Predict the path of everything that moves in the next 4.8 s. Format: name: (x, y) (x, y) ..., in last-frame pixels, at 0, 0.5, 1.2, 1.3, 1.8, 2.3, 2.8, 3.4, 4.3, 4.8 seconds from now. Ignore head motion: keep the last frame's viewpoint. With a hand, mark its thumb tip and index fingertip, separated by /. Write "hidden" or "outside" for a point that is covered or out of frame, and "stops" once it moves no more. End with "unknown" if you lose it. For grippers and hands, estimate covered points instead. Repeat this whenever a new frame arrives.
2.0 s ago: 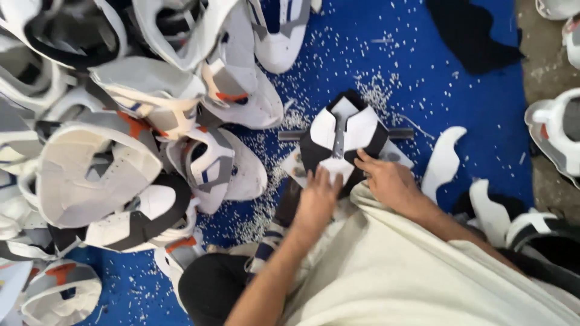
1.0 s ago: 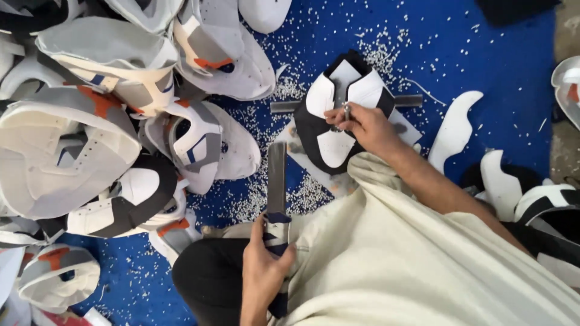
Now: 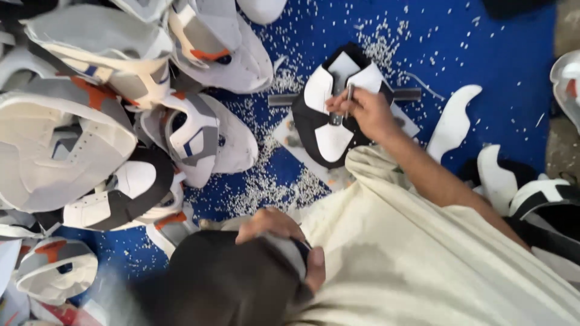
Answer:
flat metal bar with wrapped handle: (227, 276) (286, 185) (316, 177) (315, 161) (315, 176) (282, 249) (278, 181) (304, 169) (252, 246) (278, 229)
thin metal hole punch: (349, 98) (350, 94) (343, 112) (357, 90) (342, 109) (357, 81) (329, 100) (325, 99) (320, 98) (321, 95)
left hand: (314, 252)/(290, 242) (322, 205)/(298, 198) (327, 200)/(302, 183) (325, 193)/(305, 184) (327, 190)/(311, 180) (320, 197)/(304, 189) (308, 210)/(286, 206) (315, 200)/(295, 193) (309, 208)/(281, 204) (308, 202)/(284, 196)
right hand: (343, 104)/(338, 108) (347, 91)/(342, 95) (344, 108)/(337, 105) (351, 94)/(346, 92) (340, 104)/(333, 100) (346, 83)/(343, 85) (327, 98)/(322, 98) (322, 127)/(318, 119) (316, 93)/(313, 98) (319, 93)/(313, 94)

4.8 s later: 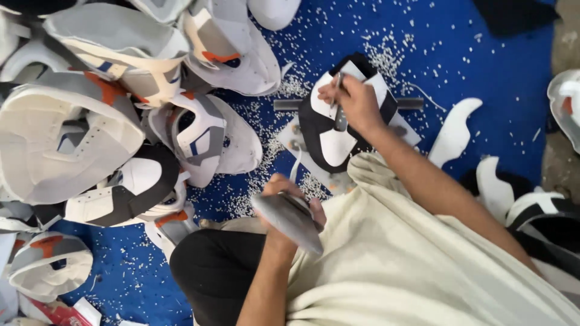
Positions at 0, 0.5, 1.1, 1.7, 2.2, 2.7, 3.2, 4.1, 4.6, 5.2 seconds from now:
black and white shoe upper: (344, 114) (347, 115) (346, 117) (364, 107) outside hidden hidden hidden hidden hidden
flat metal bar with wrapped handle: (290, 220) (266, 247) (253, 279) (302, 186) (296, 193) (289, 200) (289, 200) (289, 200) (287, 196) (279, 257)
thin metal hole punch: (336, 91) (343, 80) (341, 75) (451, 93) (448, 77) (444, 57) (439, 31) (385, 91) (367, 111) (353, 133)
white and grey shoe upper with blue stripes: (565, 104) (565, 104) (565, 104) (565, 104) outside (319, 126) (405, 38) (355, 113) (364, 114) (347, 119)
left hand: (317, 196)/(295, 189) (325, 196)/(284, 180) (317, 198)/(284, 192) (303, 200)/(279, 174) (270, 50)/(255, 46) (272, 130)/(273, 110) (339, 52)/(363, 17) (340, 174)/(344, 150) (293, 228)/(270, 197) (314, 228)/(316, 218)
right hand: (335, 88)/(328, 89) (338, 79)/(336, 82) (333, 77)/(332, 80) (448, 95)/(442, 88) outside (390, 145)/(388, 141) (411, 39)/(402, 7) (379, 123)/(370, 112) (359, 114)/(357, 113) (348, 136)/(340, 126)

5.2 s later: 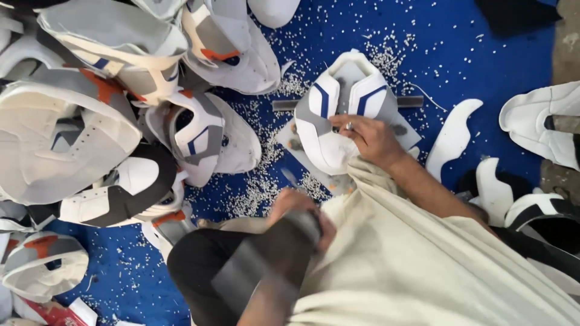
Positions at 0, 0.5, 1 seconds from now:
flat metal bar with wrapped handle: (272, 258) (284, 195) (323, 153)
thin metal hole punch: (349, 127) (359, 103) (373, 89)
white and grey shoe upper with blue stripes: (343, 113) (345, 111) (353, 105)
left hand: (309, 226)/(311, 216) (321, 232)/(288, 212) (333, 192)/(314, 178)
right hand: (344, 130)/(335, 120) (354, 99)/(348, 102) (364, 91)/(357, 91)

